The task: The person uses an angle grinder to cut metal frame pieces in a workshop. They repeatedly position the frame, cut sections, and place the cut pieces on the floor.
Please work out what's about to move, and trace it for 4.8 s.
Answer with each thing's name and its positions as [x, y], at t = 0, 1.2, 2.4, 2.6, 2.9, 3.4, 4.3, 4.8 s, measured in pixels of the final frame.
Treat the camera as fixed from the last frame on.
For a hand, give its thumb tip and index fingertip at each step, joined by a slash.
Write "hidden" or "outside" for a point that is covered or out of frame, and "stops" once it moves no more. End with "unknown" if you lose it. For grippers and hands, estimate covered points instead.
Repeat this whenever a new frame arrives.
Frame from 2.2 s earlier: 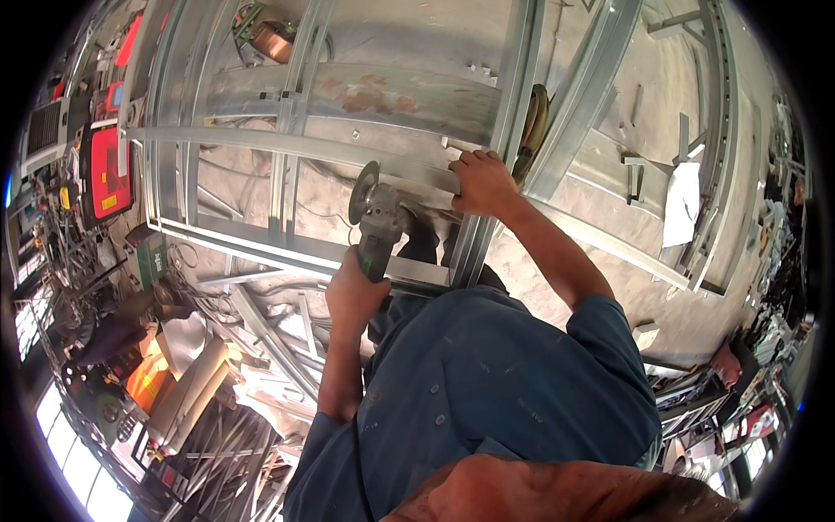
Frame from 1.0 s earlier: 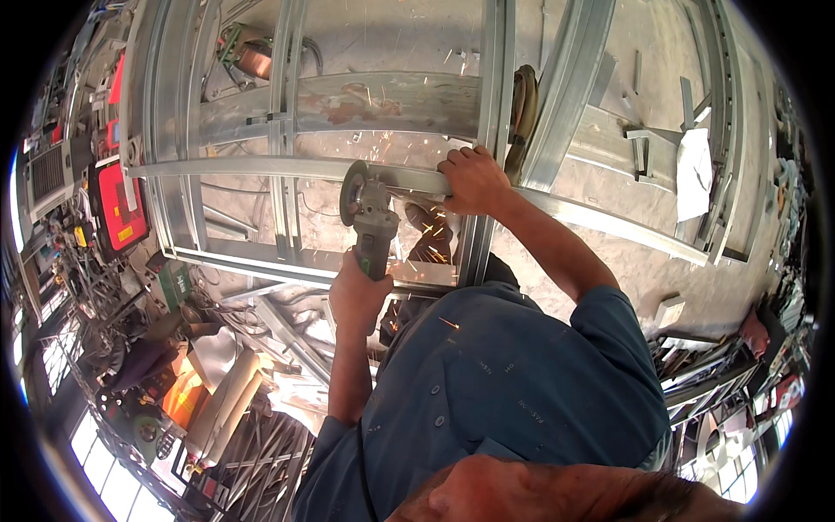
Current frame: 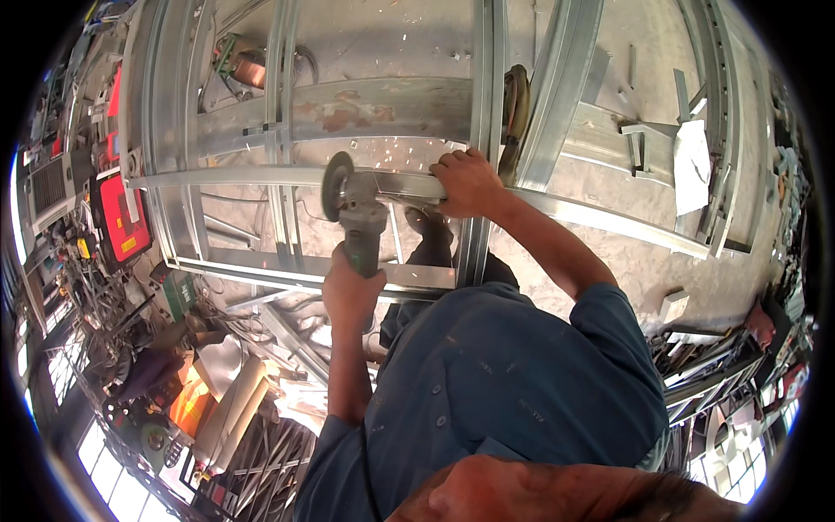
angle grinder: [360, 215] [367, 254] [369, 250] [369, 245] [370, 247] [370, 246] [370, 239] [329, 270]
rectangular steel tube: [538, 204] [532, 219] stops
steel tube offcut: [241, 175] [233, 194] stops
left hand: [379, 273]/[346, 244] [383, 309]/[357, 283] [386, 302]/[360, 280] [386, 298]/[359, 276] [388, 299]/[359, 275] [390, 298]/[358, 274] [392, 293]/[360, 268] [372, 315]/[328, 298]
right hand: [446, 202]/[441, 176] [454, 217]/[455, 194] stops

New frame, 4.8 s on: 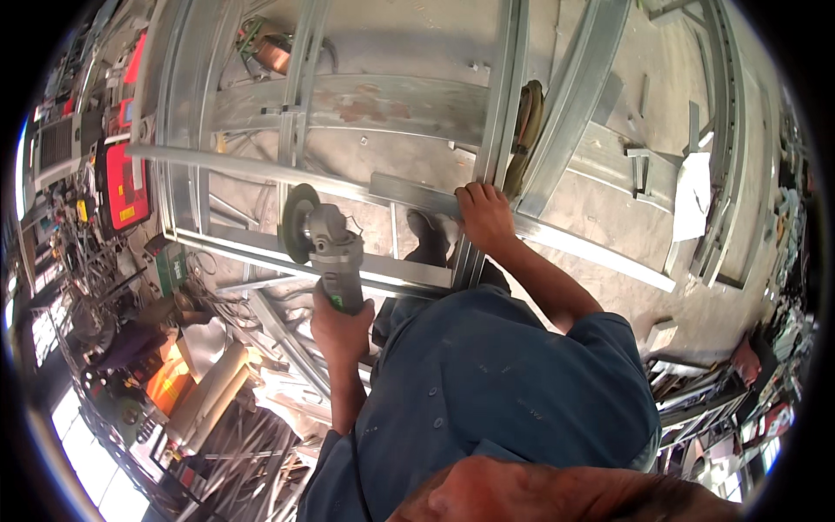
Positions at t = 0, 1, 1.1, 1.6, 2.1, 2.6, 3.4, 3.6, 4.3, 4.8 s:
angle grinder: [330, 251] [274, 297] [272, 300] [277, 320] [274, 315] [266, 329] [251, 374] [230, 371] [194, 347] [193, 282]
rectangular steel tube: [528, 228] [535, 190] [535, 185] [505, 138] [539, 206] [516, 288] [397, 295] [349, 275] [271, 256] [236, 253]
left hand: [367, 301]/[326, 279] [306, 341]/[277, 322] [304, 344]/[275, 326] [310, 360]/[289, 346] [313, 353]/[295, 335] [299, 362]/[282, 343] [257, 393]/[268, 374] [240, 389]/[246, 366] [191, 351]/[193, 339] [196, 278]/[200, 277]
right hand: [459, 218]/[460, 195] [487, 165]/[496, 140] [486, 163]/[498, 138] [497, 160]/[517, 141] [527, 227]/[542, 209] [509, 296]/[519, 289] [392, 315]/[398, 312] [350, 300]/[355, 290] [274, 265]/[272, 250] [238, 259]/[234, 249]

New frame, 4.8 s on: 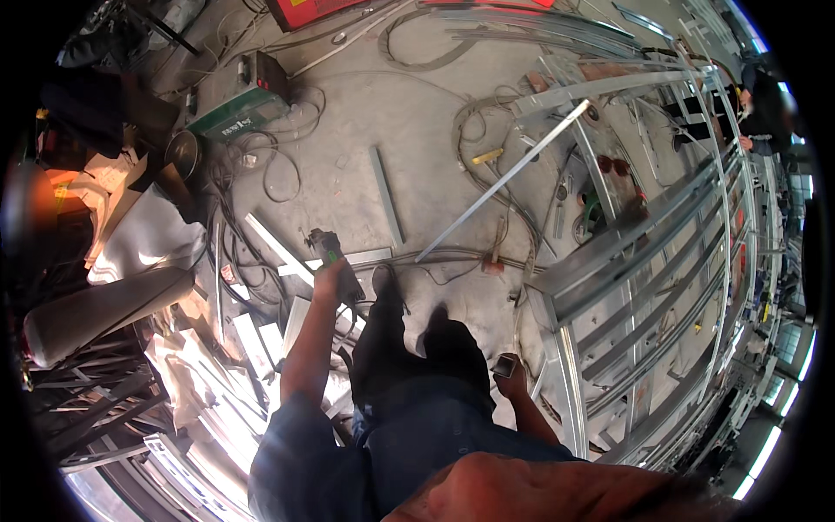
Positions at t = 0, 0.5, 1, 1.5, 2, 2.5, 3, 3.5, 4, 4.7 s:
angle grinder: [331, 258] [324, 215] [327, 222] stops
rectangular steel tube: [504, 368] [480, 291] [468, 294] [477, 328] [561, 455] [591, 432] [580, 363] [569, 388] [558, 388] [605, 364]
pair of long steel tubes: [645, 366] [645, 366] [645, 366] [645, 366] [645, 366] [645, 366] [645, 366] [645, 366] [659, 380] [681, 407]
left hand: [341, 260]/[344, 264] [338, 221]/[320, 225] [341, 235]/[328, 245] [386, 286]/[385, 262] [447, 379]/[475, 353] [520, 439]/[543, 411] [537, 412]/[548, 383] [537, 456]/[548, 425] [526, 463]/[538, 431] [611, 377]/[620, 358]
right hand: [494, 372]/[500, 359] [469, 305]/[479, 291] [460, 306]/[466, 291] [472, 338]/[488, 312] [588, 498]/[607, 474] [615, 442]/[616, 430] [584, 388]/[574, 391] [589, 392]/[580, 383] [593, 405]/[583, 395] [609, 434]/[603, 422]

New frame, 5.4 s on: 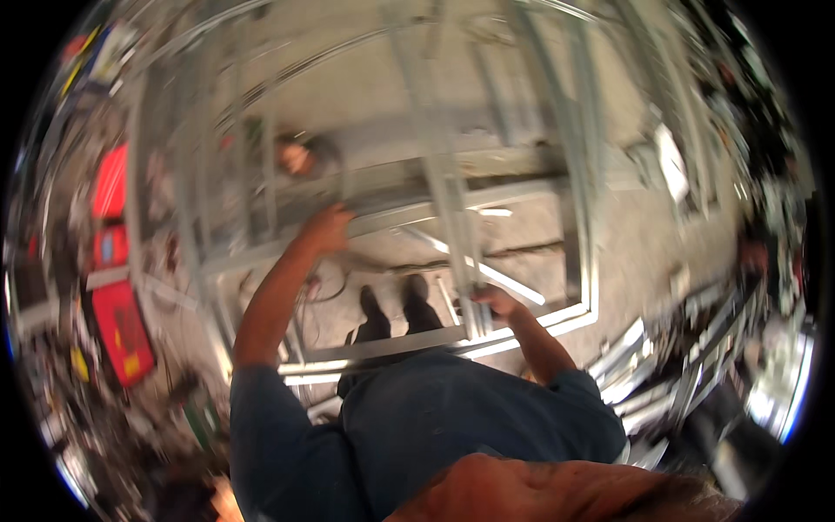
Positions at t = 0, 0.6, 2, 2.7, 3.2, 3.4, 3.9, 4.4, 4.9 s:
rectangular steel tube: [342, 228] [332, 235] [336, 231] [338, 225] [334, 225] [335, 224] [324, 194] [336, 196] [336, 202]
long flat steel tube: [242, 220] [242, 220] [292, 244] [296, 318] [300, 336] [322, 347] [329, 365] [299, 333] [233, 347]
pair of long steel tubes: [444, 183] [427, 144] [262, 168] stops
left hand: [345, 242]/[354, 215] [304, 313]/[282, 302] [316, 425]/[310, 422] [315, 395]/[286, 379] [309, 391]/[289, 373] [340, 478]/[317, 462] [348, 404]/[333, 393] [356, 432]/[339, 425] [287, 368]/[260, 356]
right hand: [471, 297]/[457, 294] [494, 260]/[497, 255] [325, 246]/[319, 224] [328, 242]/[324, 225] [330, 240]/[324, 221] [326, 239]/[319, 217] [329, 214]/[322, 188] [331, 215]/[325, 187] [330, 226]/[326, 194]

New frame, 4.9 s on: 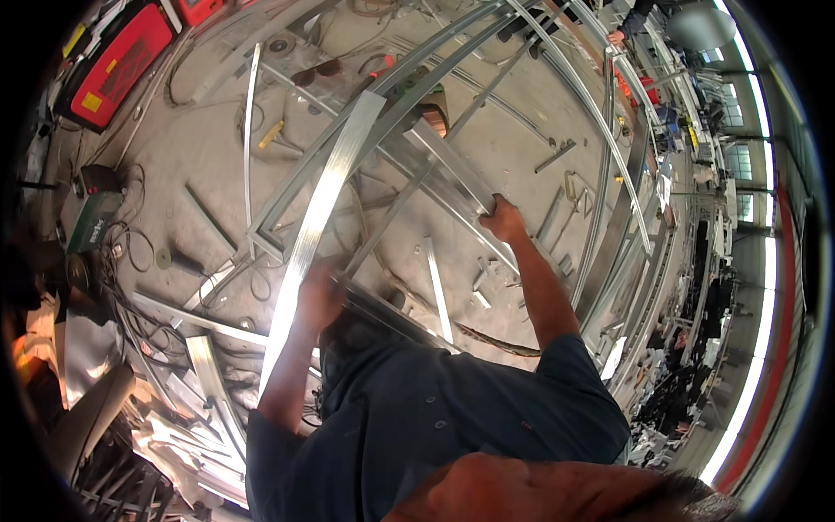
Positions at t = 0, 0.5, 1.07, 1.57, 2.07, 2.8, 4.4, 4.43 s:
rectangular steel tube: [496, 213] [497, 209] [485, 198] [489, 196] [505, 185] [489, 202] [484, 246] [485, 245]
long narrow steel tube: [431, 163] [448, 136] [446, 136] [429, 163] [455, 134] [443, 78] [456, 96] [458, 96]
left hand: [343, 284]/[336, 251] [369, 256]/[362, 253] [356, 257]/[349, 254] [359, 264]/[352, 260] [348, 279]/[344, 276] [290, 241]/[298, 230] [307, 265]/[304, 256] [308, 264]/[305, 255]
right hand: [481, 221]/[493, 200] [485, 217]/[495, 196] [476, 202]/[482, 188] [476, 201]/[485, 185] [495, 189]/[502, 174] [476, 213]/[479, 196] [541, 279]/[530, 286] [539, 280]/[529, 288]

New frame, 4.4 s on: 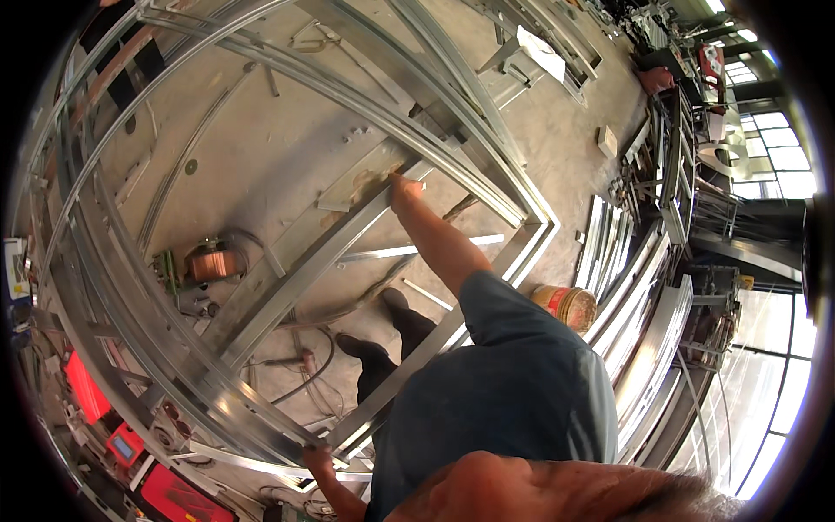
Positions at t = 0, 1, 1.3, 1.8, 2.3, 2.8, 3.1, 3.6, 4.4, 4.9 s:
rectangular steel tube: [333, 243] [322, 252] [320, 260] [323, 256] [304, 277] [306, 267] [308, 263] [322, 250] [313, 257] [303, 266]
long narrow steel tube: [163, 307] [153, 325] [170, 317] stops
left hand: [328, 447]/[321, 443] [318, 442]/[301, 441] [291, 392]/[262, 383] [253, 332]/[246, 323] [256, 319]/[253, 317] [254, 319]/[251, 314] [250, 318]/[246, 313] [252, 329]/[244, 318] [253, 327]/[244, 317] [251, 321]/[246, 312]
right hand: [392, 171]/[402, 179] [380, 188]/[408, 163] [378, 213]/[371, 186] [384, 199]/[381, 187] [391, 197]/[378, 178] [394, 194]/[378, 178] [389, 197]/[373, 183] [386, 190]/[375, 184] [388, 181]/[372, 179] [392, 177]/[378, 174]

